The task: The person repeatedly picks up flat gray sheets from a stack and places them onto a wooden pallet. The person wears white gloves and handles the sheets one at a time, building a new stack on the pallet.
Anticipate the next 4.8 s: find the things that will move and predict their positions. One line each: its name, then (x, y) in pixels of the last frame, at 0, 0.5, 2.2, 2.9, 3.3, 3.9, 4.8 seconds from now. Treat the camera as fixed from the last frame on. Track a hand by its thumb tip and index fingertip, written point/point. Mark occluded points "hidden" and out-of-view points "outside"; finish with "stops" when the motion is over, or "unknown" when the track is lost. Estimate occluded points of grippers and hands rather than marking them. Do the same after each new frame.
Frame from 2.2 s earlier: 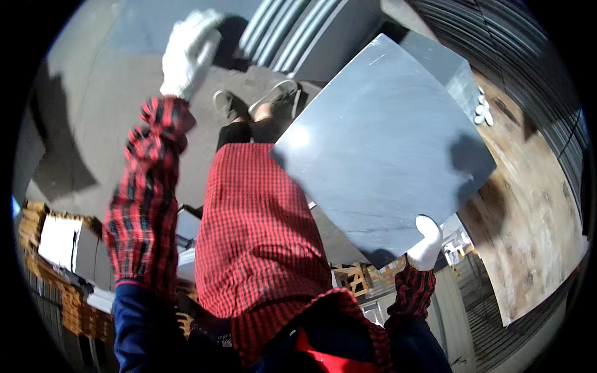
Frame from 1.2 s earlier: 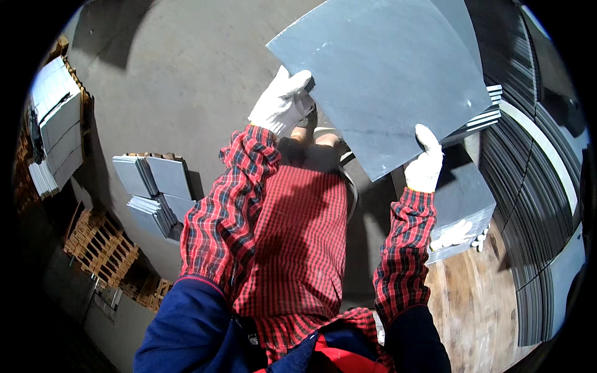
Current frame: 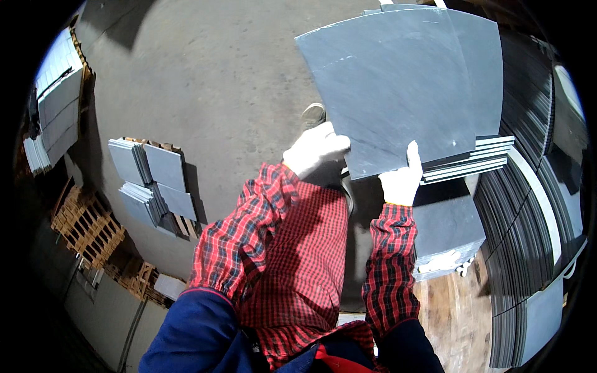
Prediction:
flat gray square sheet: (392, 91) (389, 89) (430, 233) (444, 195) (440, 158) (432, 160) (432, 160)
flat gray square sheet: (444, 217) (444, 217) (444, 217) (444, 217) (444, 217) (444, 217) (441, 205)
left hand: (343, 145)/(342, 141) (270, 63)/(288, 63) (415, 229)/(407, 228) (436, 210)/(430, 208) (428, 196)/(421, 193) (425, 244)/(408, 230) (432, 245)/(421, 230)
right hand: (414, 145)/(396, 138) (406, 148)/(398, 138) (445, 276)/(442, 270) (463, 215)/(458, 217) (464, 216)/(473, 208) (453, 256)/(462, 254) (477, 223)/(492, 226)

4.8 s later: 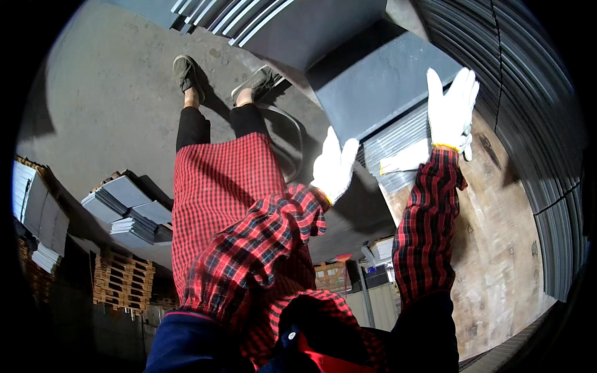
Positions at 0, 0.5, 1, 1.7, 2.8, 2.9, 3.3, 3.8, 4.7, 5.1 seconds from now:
flat gray square sheet: (378, 79) (325, 41) (311, 40) (321, 35) stops
flat gray square sheet: hidden (334, 89) (334, 89) (334, 89) (334, 89) (334, 89) (334, 89) (404, 103) (378, 84) (362, 50)
left hand: (355, 143)/(331, 127) (276, 89)/(274, 80) (256, 83)/(257, 69) (246, 123)/(248, 121) (319, 153)/(308, 130) (344, 157)/(330, 128) (363, 150)/(350, 126) (360, 143)/(350, 119) (341, 129)/(332, 112) (307, 90)/(301, 85)
right hand: (430, 73)/(468, 71) outside outside (326, 101)/(334, 98) (427, 121)/(452, 112) (437, 103)/(461, 96) (446, 91)/(461, 82) (446, 81)/(462, 71) (447, 80)/(456, 71) (454, 85)/(458, 73)

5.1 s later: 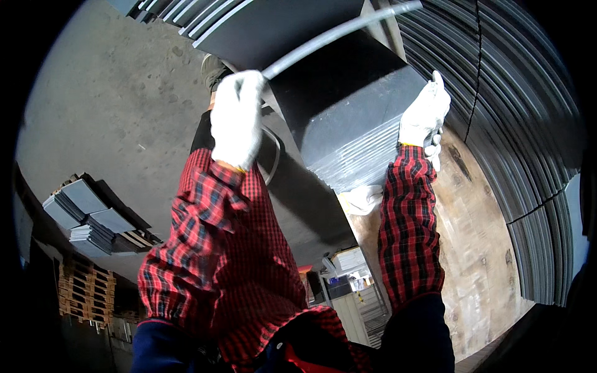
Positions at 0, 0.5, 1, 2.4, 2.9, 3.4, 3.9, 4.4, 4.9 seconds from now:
flat gray square sheet: (326, 39) (279, 34) (278, 48) (278, 48) (278, 48) (278, 48) (278, 48) (278, 48) hidden
flat gray square sheet: (345, 98) (345, 98) (345, 98) (345, 98) (345, 98) (345, 98) (343, 100) (327, 56) (288, 47)
left hand: (255, 82)/(250, 78) (219, 65)/(206, 57) (262, 144)/(263, 135) (367, 183)/(365, 152) (330, 112)/(326, 93) (278, 139)/(269, 127) (325, 167)/(326, 136) (273, 108)/(277, 87) (222, 66)/(207, 54)
right hand: (431, 86)/(436, 74) (420, 84)/(428, 73) (431, 88)/(434, 77) (430, 86)/(425, 78) (428, 84)/(421, 77) (428, 83)/(423, 79) (428, 75)/(426, 80) (439, 58)/(444, 45) (430, 83)/(434, 75)

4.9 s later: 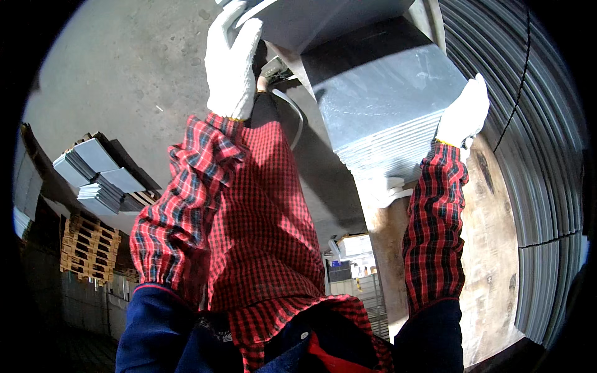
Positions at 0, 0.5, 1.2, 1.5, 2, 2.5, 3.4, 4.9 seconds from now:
flat gray square sheet: (378, 82) (378, 82) (378, 82) (378, 82) (378, 82) (378, 82) (378, 82) (414, 78)
left hand: (252, 23)/(237, 11) (357, 131)/(362, 103) (443, 137)/(434, 121) (434, 152)/(434, 113) (441, 131)/(446, 103) (422, 77)/(411, 52) (380, 61)/(357, 47) (375, 104)/(390, 85)
right hand: (474, 82)/(479, 75) (478, 90)/(474, 79) (458, 85)/(473, 74) (463, 85)/(475, 76) (487, 96)/(483, 83) (491, 119)/(492, 89) (488, 101)/(486, 87) (492, 104)/(488, 89)

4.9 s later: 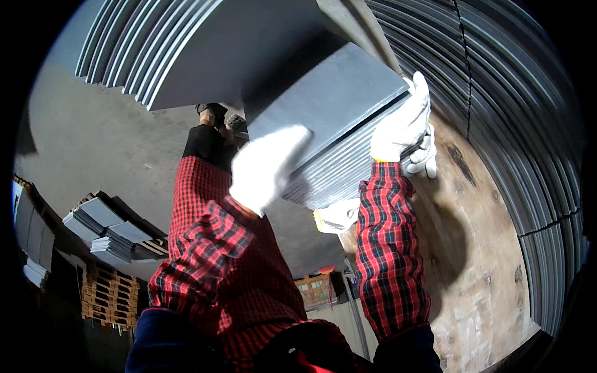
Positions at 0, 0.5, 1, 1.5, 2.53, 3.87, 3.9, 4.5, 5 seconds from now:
flat gray square sheet: (322, 103) (228, 39) (228, 39) (228, 39) (254, 65) hidden hidden hidden hidden
bundle of gray sheets: (142, 45) (142, 45) (142, 45) outside (220, 7) (254, 48) (252, 54) (257, 59) (278, 82)
left hand: (286, 146)/(295, 122) (240, 138)/(225, 111) (105, 65)/(64, 74) (117, 10)/(94, 21) (148, 37)/(103, 44) (182, 110)/(138, 78) (175, 112)/(134, 80) (144, 107)/(146, 96) (163, 94)/(184, 98)
right hand: (421, 96)/(418, 78) (414, 90)/(412, 72) (422, 93)/(418, 79) (411, 81)/(411, 68) (404, 86)/(410, 75) outside outside outside outside

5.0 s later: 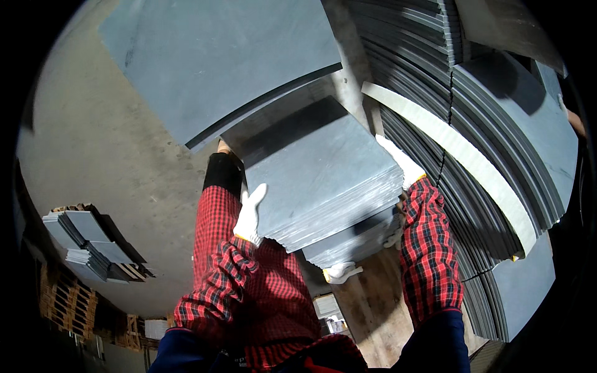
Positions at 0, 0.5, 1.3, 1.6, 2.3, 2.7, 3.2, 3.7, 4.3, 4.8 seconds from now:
bundle of gray sheets: (331, 191) (331, 195) (330, 188) (331, 184) (326, 187) (323, 188) (313, 181) (303, 169) (287, 140) (282, 136)
left hand: (265, 187)/(264, 184) (264, 192)/(279, 188) (251, 191)/(273, 186) (250, 188)/(278, 184) (249, 194)/(276, 187) (247, 193)/(274, 186) (228, 179)/(256, 170) (212, 162)/(241, 161) (199, 157)/(225, 150) (205, 160)/(226, 150)
right hand: (384, 141)/(373, 142) (386, 149)/(379, 144) (381, 130)/(374, 120) (383, 120)/(374, 113) (389, 134)/(376, 124) (390, 136)/(386, 125) (389, 126)/(381, 120) (383, 101)/(379, 95) (368, 56)/(367, 75) (361, 55)/(370, 61)

